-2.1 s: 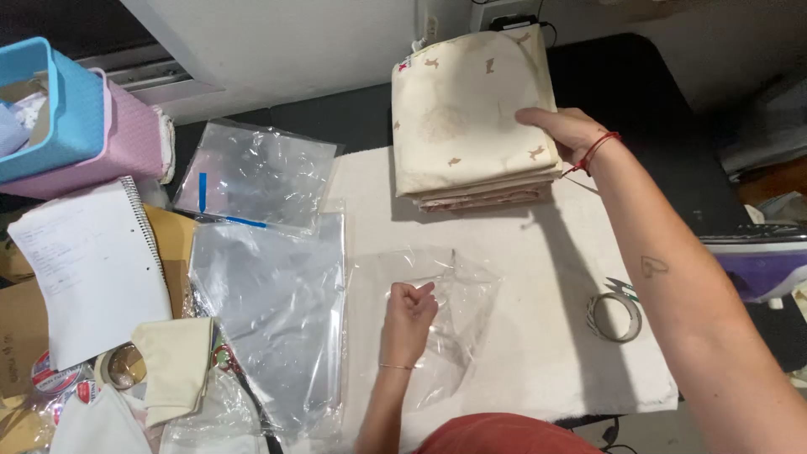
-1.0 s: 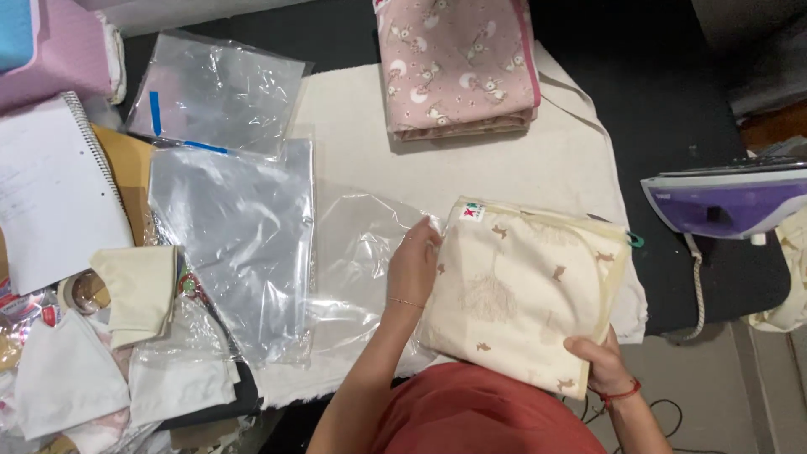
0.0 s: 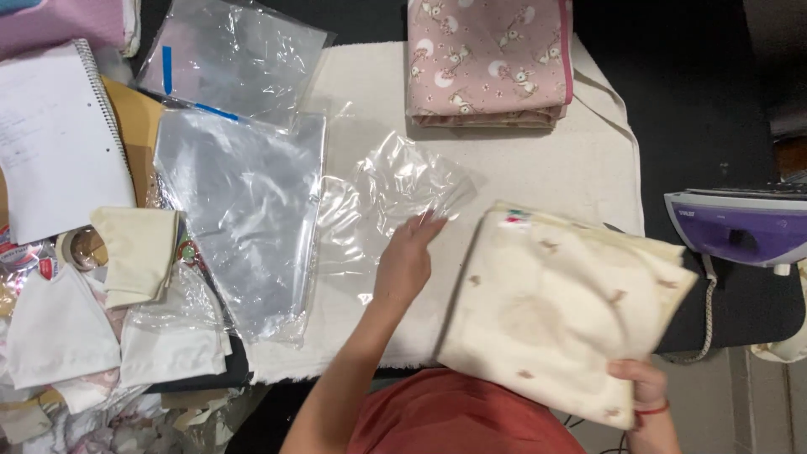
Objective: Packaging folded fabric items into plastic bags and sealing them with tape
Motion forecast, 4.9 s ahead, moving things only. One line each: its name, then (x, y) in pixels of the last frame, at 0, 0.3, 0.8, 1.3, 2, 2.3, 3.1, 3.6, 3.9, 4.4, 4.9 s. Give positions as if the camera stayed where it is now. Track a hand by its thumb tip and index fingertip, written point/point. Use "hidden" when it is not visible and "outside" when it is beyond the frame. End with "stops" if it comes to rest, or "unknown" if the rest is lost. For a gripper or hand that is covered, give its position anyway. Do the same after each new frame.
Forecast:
cream printed folded blanket: (561, 313) (570, 306) (568, 314) (566, 316) (550, 327) (532, 318) (517, 279) (501, 285) (493, 288) (492, 282) (487, 271)
clear plastic bag: (391, 208) (389, 203) (390, 203) (385, 204) (391, 207) (390, 207) (385, 223) (386, 205) (383, 207) (383, 218) (389, 187)
left hand: (410, 250)/(441, 219) (430, 245)/(439, 237) (415, 261)/(428, 252) (402, 260)/(423, 247) (439, 275)/(448, 233) (427, 272)/(454, 227) (404, 309)/(398, 313) (389, 311)/(385, 296) (393, 315)/(394, 309) (395, 311)/(399, 316) (385, 284)/(385, 285)
right hand: (613, 369)/(596, 326) (622, 356)/(601, 308) (633, 368)/(604, 324) (632, 371)/(605, 324) (621, 361)/(586, 330) (599, 355)/(585, 311) (571, 318)/(538, 310) (584, 326)/(571, 305) (484, 233)/(505, 197) (480, 229)/(512, 212) (494, 207)/(503, 204)

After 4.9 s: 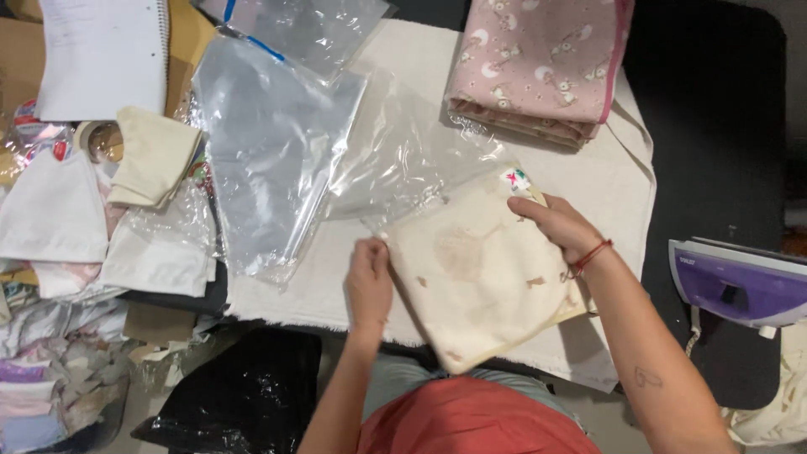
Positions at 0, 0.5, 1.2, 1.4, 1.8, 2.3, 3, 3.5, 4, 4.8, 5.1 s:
cream printed folded blanket: (482, 265) (456, 292) (443, 278) (441, 276) (439, 272) (429, 275) (426, 275) (428, 270) (427, 273) (433, 278) (434, 283)
clear plastic bag: (410, 158) (413, 152) (401, 141) (402, 140) (403, 137) (404, 127) (407, 133) (396, 138) (397, 140) (404, 142) (405, 143)
left hand: (382, 249)/(381, 251) (369, 245)/(372, 241) (424, 200)/(443, 174) (415, 212)/(444, 183) (437, 184)/(432, 181) (461, 177)/(464, 173) (412, 197)/(433, 183) (345, 202)/(340, 208) (335, 209)/(333, 207) (335, 227)/(334, 225) (345, 244)/(340, 239)
right hand: (505, 202)/(513, 206) (533, 215)/(529, 234) (473, 243)/(489, 209) (477, 238)/(492, 203) (475, 232)/(487, 197) (457, 228)/(467, 191) (482, 189)/(477, 183) (490, 186)/(479, 186) (466, 205)/(482, 192) (477, 212)/(494, 199) (479, 217)/(496, 206)

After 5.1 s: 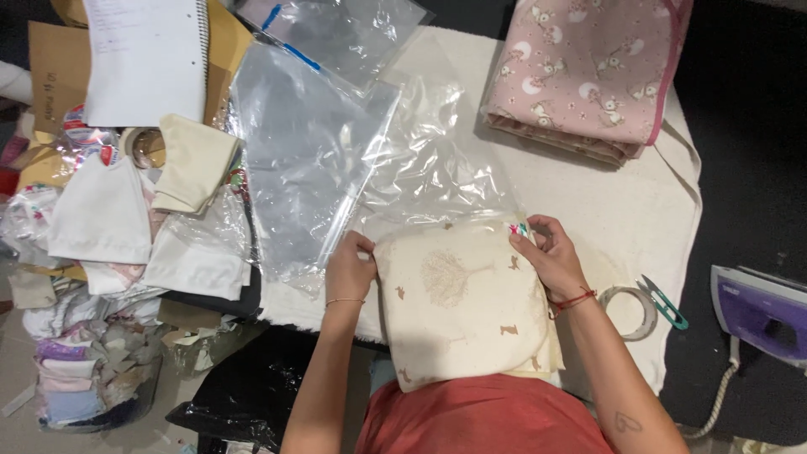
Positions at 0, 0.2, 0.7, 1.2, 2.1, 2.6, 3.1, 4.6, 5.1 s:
cream printed folded blanket: (462, 300) (462, 302) (462, 298) (463, 298) (459, 297) (463, 305) (463, 292) (474, 314) (483, 304)
clear plastic bag: (438, 158) (439, 160) (436, 174) (443, 167) (438, 174) (430, 187) (443, 182) (460, 232) (478, 217)
left hand: (374, 255)/(369, 251) (371, 267)/(371, 257) (381, 277)/(382, 283) (378, 263)/(374, 266) (369, 272)/(369, 273) (379, 316)/(376, 305) (557, 332)/(547, 267) (394, 333)/(398, 333) (441, 336)/(407, 288)
right hand: (511, 237)/(529, 224) (514, 239)/(531, 225) (511, 236)/(530, 222) (531, 221)/(527, 216) (530, 221)/(517, 218) (517, 245)/(516, 236) (534, 234)/(529, 221) (562, 332)/(555, 326) (543, 327)/(534, 322)

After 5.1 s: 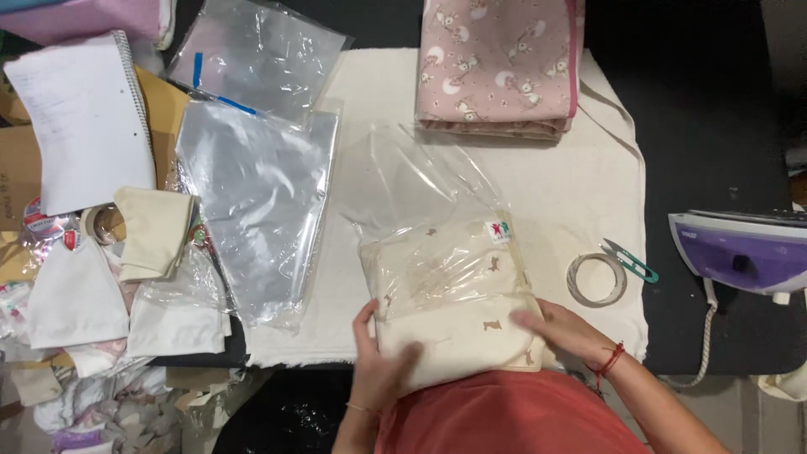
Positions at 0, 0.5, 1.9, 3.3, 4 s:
cream printed folded blanket: (454, 303) (442, 271) (456, 277) (488, 315) (484, 412)
clear plastic bag: (431, 221) (437, 193) (424, 209) (471, 267) (484, 407)
left hand: (416, 344)/(379, 303) (436, 301)/(417, 277) (396, 307)/(388, 308) (345, 357)/(344, 352) (193, 441)/outside
right hand: (514, 313)/(510, 309) (443, 400)/(433, 326) (428, 310)/(432, 253) (595, 312)/(582, 290) (727, 291)/(668, 276)

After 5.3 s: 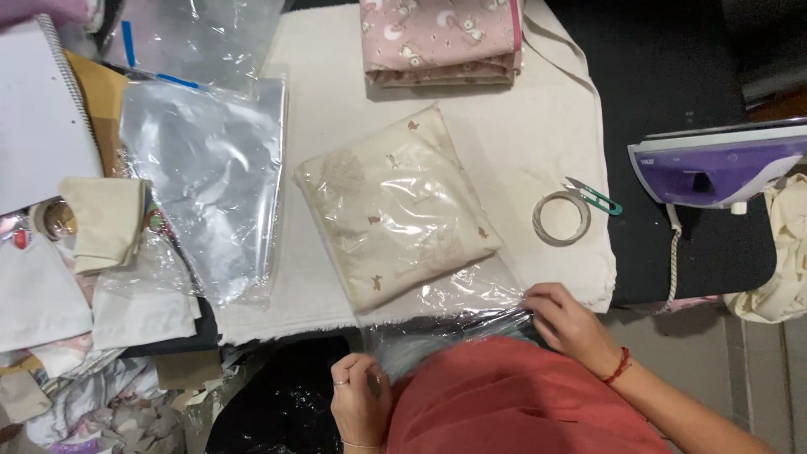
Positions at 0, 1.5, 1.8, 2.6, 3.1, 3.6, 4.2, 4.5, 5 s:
clear plastic bag: (410, 233) (402, 219) (401, 216) (401, 209) (393, 213) stops
clear tape roll: (561, 218) (561, 218) (561, 218) (561, 218) (558, 223) (553, 290) (539, 308) (539, 307) (542, 293)
left hand: (374, 372)/(372, 362) (330, 273)/(346, 298) (327, 268)/(342, 292) (437, 279)/(417, 233) (492, 248)/(498, 223) (560, 246)/(574, 249) (536, 260)/(535, 266) (535, 267)/(541, 270) (555, 242)/(538, 242)
right hand: (535, 315)/(525, 302) (492, 219)/(488, 227) (492, 223)/(494, 217) (484, 217)/(486, 222) (548, 243)/(589, 192) (566, 314)/(595, 256) (584, 375)/(563, 266) (542, 337)/(557, 269) (529, 278)/(558, 287)

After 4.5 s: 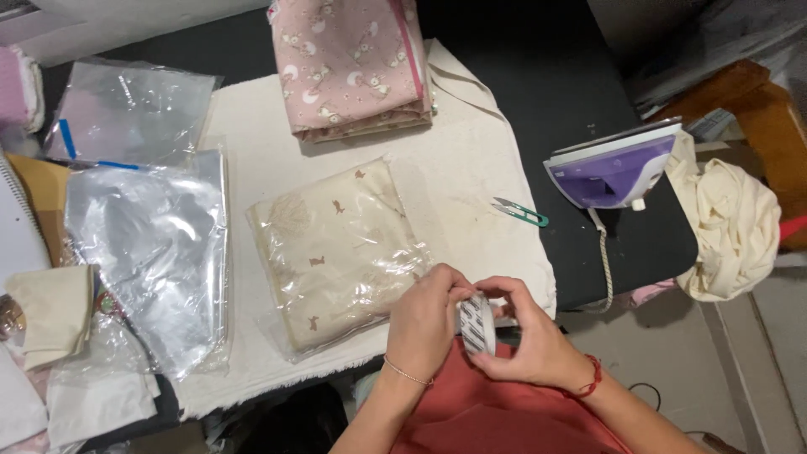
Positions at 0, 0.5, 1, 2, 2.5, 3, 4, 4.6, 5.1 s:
cream printed folded blanket: (337, 256) (337, 256) (337, 256) (337, 256) (337, 256) (337, 256) (331, 250) (305, 246) (305, 246)
clear plastic bag: (338, 259) (338, 259) (338, 259) (338, 259) (338, 259) (338, 259) (328, 250) (307, 247) (307, 247)
clear tape roll: (475, 325) (485, 311) (477, 310) stops
green thread snips: (521, 212) (521, 212) (514, 213) (501, 269) (513, 262) stops
left hand: (456, 290)/(460, 292) (483, 261)/(468, 264) (452, 259)/(453, 265) (449, 256)/(452, 260) (435, 224)/(429, 227) (436, 253)/(427, 251) (254, 307)/(267, 314) stops
right hand: (475, 355)/(479, 288) (463, 299)/(499, 302) (525, 220)/(526, 216) (499, 269)/(507, 281) (484, 296)/(483, 293) (436, 258)/(439, 252) (402, 247)/(429, 192) (316, 279)/(314, 266) (327, 266)/(343, 243)

